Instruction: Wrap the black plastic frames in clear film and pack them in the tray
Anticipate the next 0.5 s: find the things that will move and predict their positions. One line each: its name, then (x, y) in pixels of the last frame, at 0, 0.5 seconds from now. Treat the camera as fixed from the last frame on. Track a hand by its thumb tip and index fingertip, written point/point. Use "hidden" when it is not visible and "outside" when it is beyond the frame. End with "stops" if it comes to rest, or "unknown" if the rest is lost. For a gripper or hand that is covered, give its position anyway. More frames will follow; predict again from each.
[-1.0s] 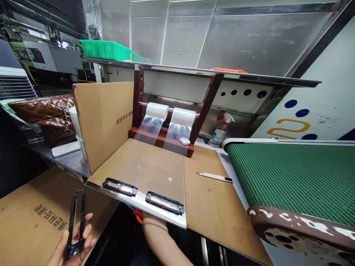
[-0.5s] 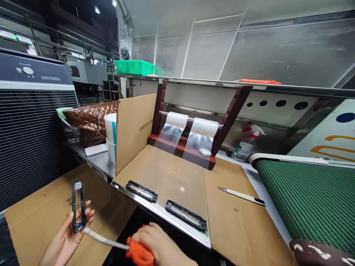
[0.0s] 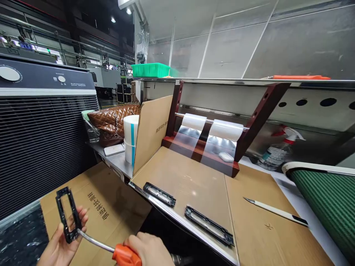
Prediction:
black plastic frame: (69, 214) (77, 215)
left hand: (67, 220)/(74, 207) (75, 227)/(75, 216)

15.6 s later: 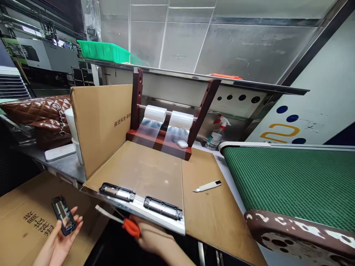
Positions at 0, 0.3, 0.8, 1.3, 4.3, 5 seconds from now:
black plastic frame: (64, 215) (42, 211) (24, 221) (37, 222) (148, 234) (130, 180)
orange air blow gun: (131, 228) (121, 240) (90, 249) (78, 257) hidden (132, 220)
left hand: (66, 220)/(71, 209) (47, 215)/(55, 201) (28, 226)/(37, 211) (43, 228)/(37, 220) (114, 234)/(126, 204) (116, 155)/(117, 153)
right hand: (132, 226)/(125, 219) (118, 244)/(114, 226) (93, 258)/(98, 247) outside/(90, 253) (159, 264)/(155, 251) (138, 190)/(137, 179)

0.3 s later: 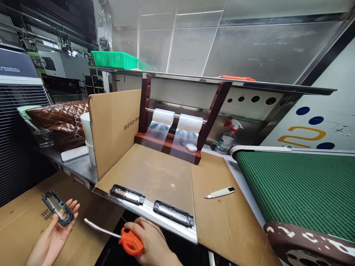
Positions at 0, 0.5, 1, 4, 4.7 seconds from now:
black plastic frame: (58, 208) (42, 217) (53, 218) (158, 238) (139, 182)
orange air blow gun: (131, 242) (101, 249) (90, 255) hidden (141, 223)
left hand: (62, 212)/(69, 199) (45, 222)/(53, 208) (58, 224)/(53, 217) (125, 236)/(137, 206) (125, 157)/(126, 155)
right hand: (128, 246)/(123, 228) (103, 258)/(108, 247) outside/(100, 252) outside/(166, 257) (147, 193)/(146, 181)

